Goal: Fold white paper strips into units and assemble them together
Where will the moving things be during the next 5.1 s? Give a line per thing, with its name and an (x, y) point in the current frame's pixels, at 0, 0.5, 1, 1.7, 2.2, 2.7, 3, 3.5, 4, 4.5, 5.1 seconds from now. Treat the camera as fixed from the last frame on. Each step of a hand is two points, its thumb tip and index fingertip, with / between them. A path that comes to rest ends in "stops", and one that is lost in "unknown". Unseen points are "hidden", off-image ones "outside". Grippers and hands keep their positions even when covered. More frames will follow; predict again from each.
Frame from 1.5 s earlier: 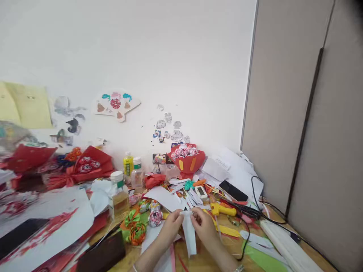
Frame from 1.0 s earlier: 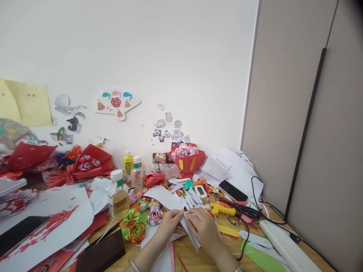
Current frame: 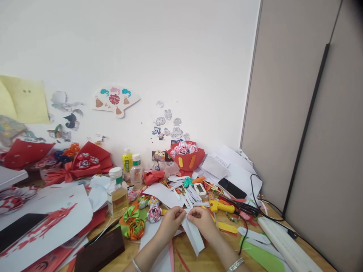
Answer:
folded white paper strip: (193, 233) (193, 233) (193, 233) (187, 203) (189, 202) (188, 203) (189, 203) (183, 212) (187, 223) (190, 224) (191, 226)
left hand: (188, 212)/(186, 217) (187, 213)/(186, 217) (186, 212)/(185, 217) (184, 206)/(181, 215) (189, 209)/(185, 217) (191, 212)/(184, 218) (190, 212)/(186, 221) (187, 208)/(185, 211) (187, 208)/(186, 209) (187, 207)/(185, 215) (189, 210)/(186, 216)
right hand: (188, 216)/(188, 217) (189, 216)/(187, 218) (190, 214)/(188, 217) (188, 218)/(183, 216) (189, 212)/(189, 215) (189, 212)/(189, 211) (191, 211)/(190, 206) (187, 220)/(187, 205) (189, 212)/(187, 206) (190, 213)/(184, 212) (189, 213)/(187, 213)

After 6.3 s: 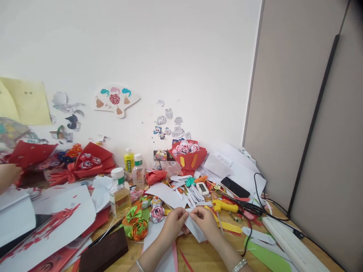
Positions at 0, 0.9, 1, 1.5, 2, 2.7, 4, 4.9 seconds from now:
folded white paper strip: (195, 228) (189, 212) (190, 209) (191, 203) (193, 206) (192, 208) (192, 215) (193, 217)
right hand: (191, 213)/(191, 217) (194, 212)/(190, 213) (194, 213)/(189, 211) (191, 215)/(190, 216) (194, 212)/(192, 210) (204, 200)/(203, 193) (199, 208)/(195, 208) (196, 213)/(196, 218)

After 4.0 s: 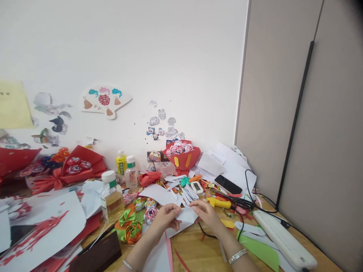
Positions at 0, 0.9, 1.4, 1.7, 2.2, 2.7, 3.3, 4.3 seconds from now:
folded white paper strip: (187, 215) (187, 216) (188, 222) (187, 220) (186, 217) (185, 222) (183, 209) (187, 213)
left hand: (183, 206)/(180, 212) (185, 210)/(182, 217) (187, 215)/(185, 221) (185, 212)/(182, 221) (183, 209)/(179, 217) (189, 218)/(179, 227) (181, 203)/(177, 207) (185, 207)/(182, 211)
right hand: (193, 206)/(190, 207) (190, 212)/(191, 217) (187, 218)/(192, 225) (187, 217)/(189, 225) (191, 212)/(191, 218) (188, 213)/(186, 206) (189, 210)/(188, 210) (191, 208)/(187, 209)

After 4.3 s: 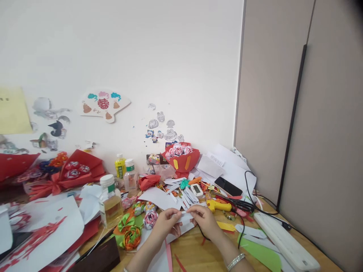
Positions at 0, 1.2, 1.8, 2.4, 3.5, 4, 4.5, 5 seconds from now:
left hand: (184, 211)/(181, 216) (186, 218)/(184, 222) (186, 215)/(183, 223) (186, 220)/(184, 219) (180, 213)/(181, 214) (179, 207)/(178, 218) (176, 204)/(177, 216) (174, 206)/(168, 216)
right hand: (191, 212)/(187, 213) (186, 219)/(187, 223) (187, 216)/(188, 223) (189, 216)/(188, 221) (186, 221)/(181, 218) (185, 221)/(185, 220) (187, 219)/(188, 228) (189, 211)/(193, 224)

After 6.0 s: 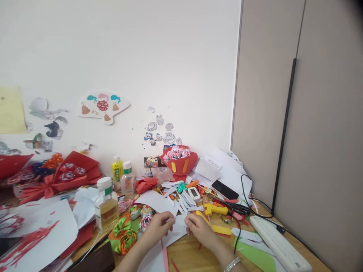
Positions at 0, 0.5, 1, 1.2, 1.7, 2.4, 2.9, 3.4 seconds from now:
folded white paper strip: (180, 221) (179, 229) (194, 210) (192, 209) hidden hidden hidden hidden
flat white paper strip: hidden hidden (179, 225) (182, 224) (177, 222) (179, 220) (168, 208) (176, 219)
left hand: (176, 219)/(175, 227) (179, 229)/(176, 238) (175, 215)/(173, 221) (181, 243)/(182, 227) (173, 216)/(174, 224) (175, 214)/(173, 221) (161, 205)/(161, 209) (173, 208)/(171, 215)
right hand: (186, 219)/(188, 230) (182, 229)/(182, 236) (199, 205)/(194, 205) (196, 211)/(194, 198) (198, 210)/(193, 204) (189, 216)/(190, 225) (191, 213)/(192, 223) (189, 217)/(188, 202)

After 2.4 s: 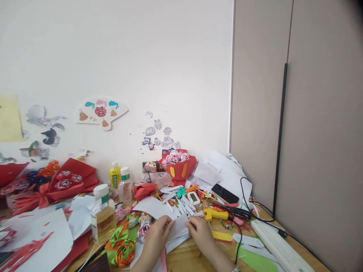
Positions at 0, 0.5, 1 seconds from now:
flat white paper strip: (179, 227) (167, 214) (175, 226)
left hand: (174, 221)/(172, 228) (160, 211)/(160, 216) (172, 214)/(171, 221)
right hand: (188, 222)/(190, 232) (191, 219)/(192, 229) (189, 223)/(187, 208)

